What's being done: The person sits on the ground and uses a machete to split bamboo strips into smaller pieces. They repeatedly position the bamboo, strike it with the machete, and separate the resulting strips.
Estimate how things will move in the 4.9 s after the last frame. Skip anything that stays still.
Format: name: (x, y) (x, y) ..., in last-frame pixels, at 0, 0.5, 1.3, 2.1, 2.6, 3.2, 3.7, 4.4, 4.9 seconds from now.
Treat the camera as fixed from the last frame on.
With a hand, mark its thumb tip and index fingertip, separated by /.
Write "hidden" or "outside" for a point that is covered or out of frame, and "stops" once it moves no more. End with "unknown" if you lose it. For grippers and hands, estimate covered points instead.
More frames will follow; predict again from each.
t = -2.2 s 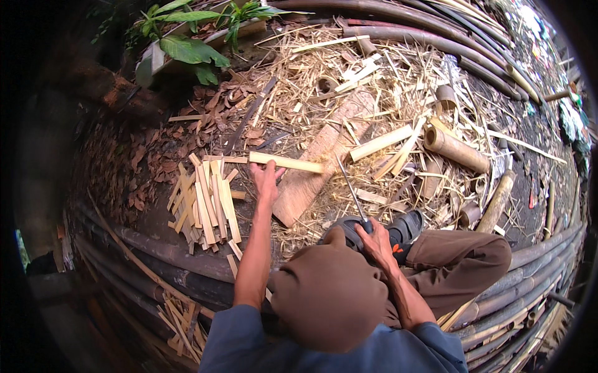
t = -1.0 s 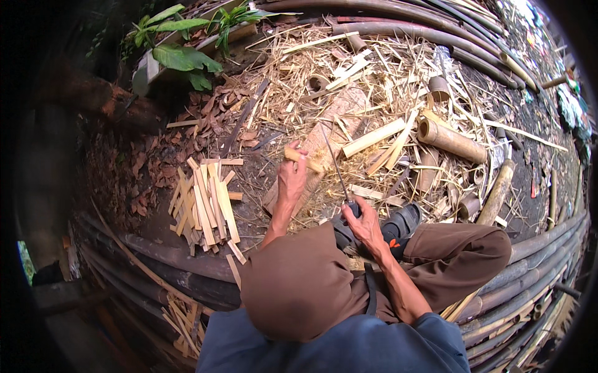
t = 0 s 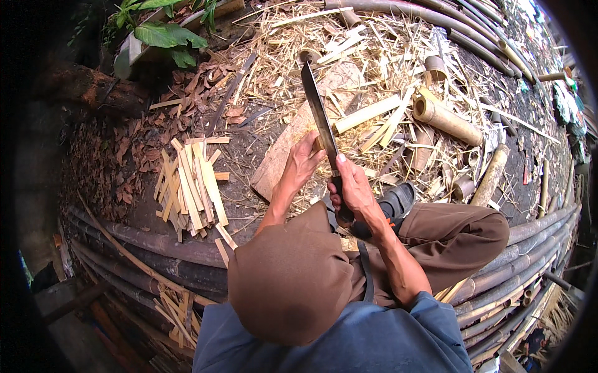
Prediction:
machete with black handle: (322, 126) (320, 125) (310, 110) (309, 109) (312, 104) (323, 120) (345, 109) (355, 149) (343, 138)
flat pale bamboo strip: (318, 145) (317, 144) (312, 138) (320, 139) (319, 131) (332, 119) (330, 135) (341, 166) (343, 148)
left hand: (326, 151)/(321, 136) (325, 150)/(321, 134) (324, 143)/(317, 133) (275, 176)/(265, 159) (273, 174)/(271, 165) (340, 121)/(333, 102) (379, 114)/(364, 112) (318, 129)/(302, 117) (327, 152)/(323, 143)
right hand: (340, 155)/(331, 176) (336, 156)/(322, 160) (328, 155)/(325, 137) (326, 149)/(325, 131) (327, 145)/(329, 129) (325, 155)/(331, 142) (351, 161)/(346, 159) (359, 178)/(360, 183) (350, 170)/(353, 173)

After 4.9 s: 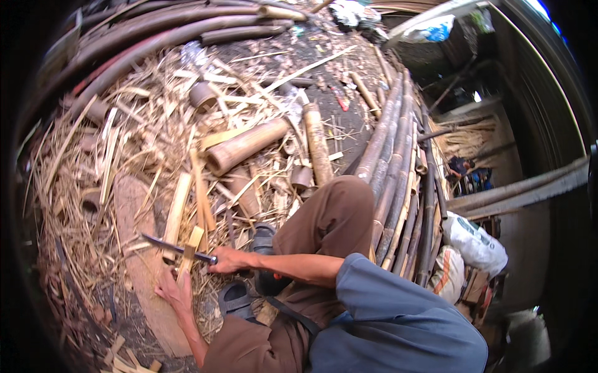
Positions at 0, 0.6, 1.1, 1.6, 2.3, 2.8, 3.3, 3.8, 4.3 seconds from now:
machete with black handle: (179, 250) (189, 243) (174, 294) (170, 304) (150, 334) (146, 351) (149, 292) (151, 278) (157, 279)
flat pale bamboo strip: (188, 258) (122, 323) (124, 318) (144, 311) (161, 327) (153, 350) (146, 290) (158, 276) (186, 289)
left hand: (182, 275)/(172, 270) (134, 312)/(124, 302) (136, 307)/(125, 305) (146, 338)/(137, 318) (152, 335)/(163, 331) (161, 365)/(167, 350) (189, 342)/(194, 341) (193, 329)/(197, 330) (200, 318)/(142, 324)
right hand: (211, 270)/(214, 267) (219, 277)/(209, 262) (222, 314)/(207, 297) (212, 319)/(203, 304) (207, 334)/(198, 322) (203, 333)/(199, 322) (190, 306)/(198, 303) (191, 295)/(195, 290) (194, 295)/(203, 293)

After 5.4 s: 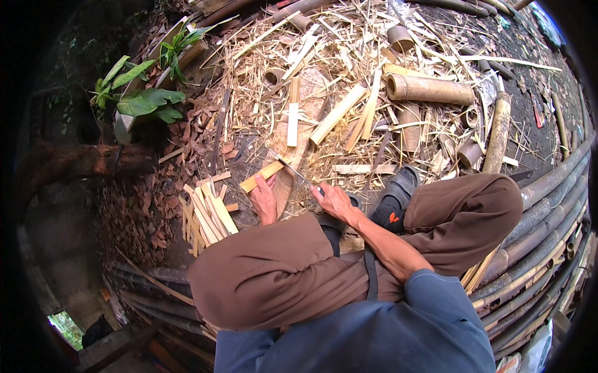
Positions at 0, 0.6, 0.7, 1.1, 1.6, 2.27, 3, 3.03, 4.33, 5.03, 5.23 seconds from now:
machete with black handle: (297, 173) (304, 171) (297, 174) (279, 166) (357, 91) (405, 126) (370, 136) (362, 134) (323, 159) (272, 143) (270, 145)
flat pale bamboo strip: (263, 175) (263, 167) (253, 171) (256, 167) (219, 215) hidden hidden hidden hidden hidden hidden
thin bamboo offcut strip: (293, 112) (293, 112) (293, 112) (293, 112) (293, 112) (295, 95) hidden hidden hidden hidden hidden
thick split bamboo piece: (337, 114) (337, 114) (337, 114) (337, 114) (337, 114) (337, 114) (296, 122) (288, 120) (259, 157) (275, 162) (277, 159)
left hand: (254, 175)/(262, 174) (261, 165)/(263, 162) (263, 165)/(261, 158) (268, 181)/(264, 168) (242, 222)/(230, 211) (296, 123)/(291, 117) (301, 116)/(299, 114) (293, 118)/(291, 114) (269, 156)/(259, 148) (284, 159)/(279, 154) (286, 161)/(284, 158)
right hand: (310, 190)/(320, 193) (316, 188)/(327, 193) (313, 190)/(324, 197) (316, 183)/(318, 173) (367, 123)/(372, 126) (387, 164)/(386, 169) (362, 172)/(365, 173) (358, 174)/(362, 173) (334, 192)/(337, 180) (304, 181)/(304, 168) (301, 180)/(301, 169)

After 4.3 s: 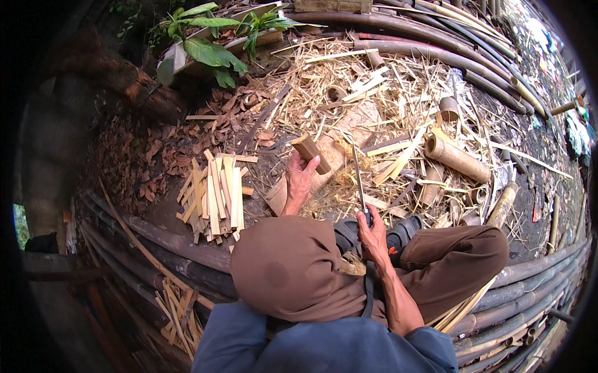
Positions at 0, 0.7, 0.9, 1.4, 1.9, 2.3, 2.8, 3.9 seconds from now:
machete with black handle: (360, 182) (336, 148) (333, 148) (341, 153) (333, 144) (333, 142) (318, 122) (337, 182)
thick split bamboo piece: (311, 155) (323, 165) (326, 164) (333, 162) (326, 158) (328, 152) hidden (313, 155)
left hand: (319, 158)/(312, 148) (330, 167)/(326, 161) (332, 169)/(330, 166) (337, 168)/(337, 164) (334, 166)/(325, 166) (329, 163)/(326, 156) (298, 184)/(293, 171) (320, 160)/(316, 156)
right hand: (360, 213)/(363, 205) (350, 190)/(351, 180) (347, 188)/(347, 180) (350, 191)/(353, 178) (351, 187)/(358, 191) (345, 184)/(351, 185) (343, 180)/(354, 184) (344, 209)/(352, 210)

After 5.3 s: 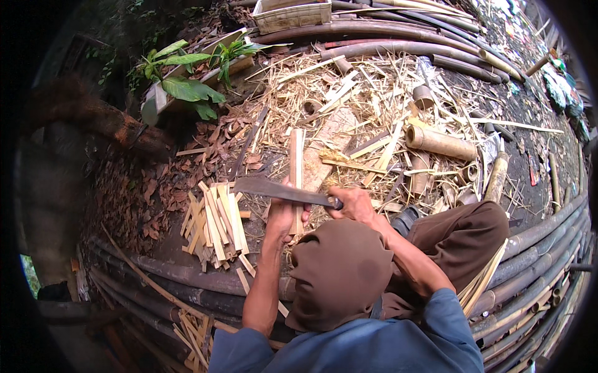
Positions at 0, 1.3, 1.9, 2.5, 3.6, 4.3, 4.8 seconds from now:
machete with black handle: (285, 192) (293, 189) (301, 187) (315, 163) hidden hidden (338, 174)
thick split bamboo piece: (297, 177) (308, 171) (306, 178) (292, 191) (287, 216) (270, 209) (289, 174)
left hand: (292, 183)/(305, 185) (309, 209)/(305, 201) (301, 197)/(310, 201) (295, 192)/(296, 187) (293, 239)/(292, 226) (287, 241)/(279, 221) (275, 164)/(275, 161)
right hand: (328, 203)/(334, 197) (339, 194)/(340, 188) (343, 192)/(346, 184) (348, 185)/(350, 180) (382, 171)/(384, 164) (393, 165)/(397, 164) (350, 207)/(357, 190)

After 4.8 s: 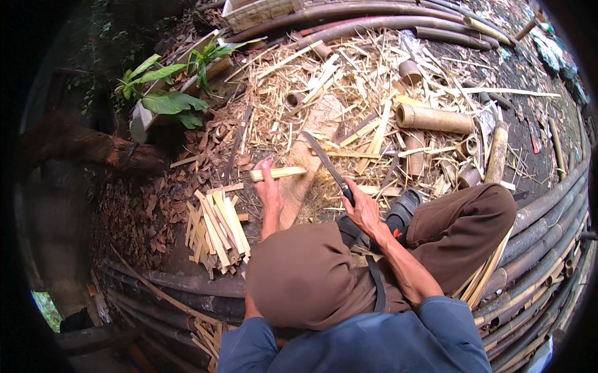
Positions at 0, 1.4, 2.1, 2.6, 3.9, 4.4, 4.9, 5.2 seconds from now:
machete with black handle: (327, 166) (320, 184) (319, 186) (318, 187) (321, 155) (304, 150) stops
thick split bamboo piece: (278, 173) (284, 178) (280, 180) (277, 179) (288, 167) (301, 170) stops
left hand: (261, 165)/(262, 161) (260, 173)/(276, 178) (253, 184)/(268, 188) (255, 179)/(269, 180) (287, 157)/(287, 151) (290, 164)/(305, 169) (303, 167)/(309, 170) (304, 166)/(310, 167)
right hand: (344, 199)/(348, 180) (334, 203)/(340, 204) (319, 215)/(328, 214) (333, 203)/(343, 207) (336, 195)/(334, 168) (323, 176)/(324, 194) (322, 174)/(321, 193) (319, 177)/(311, 184)

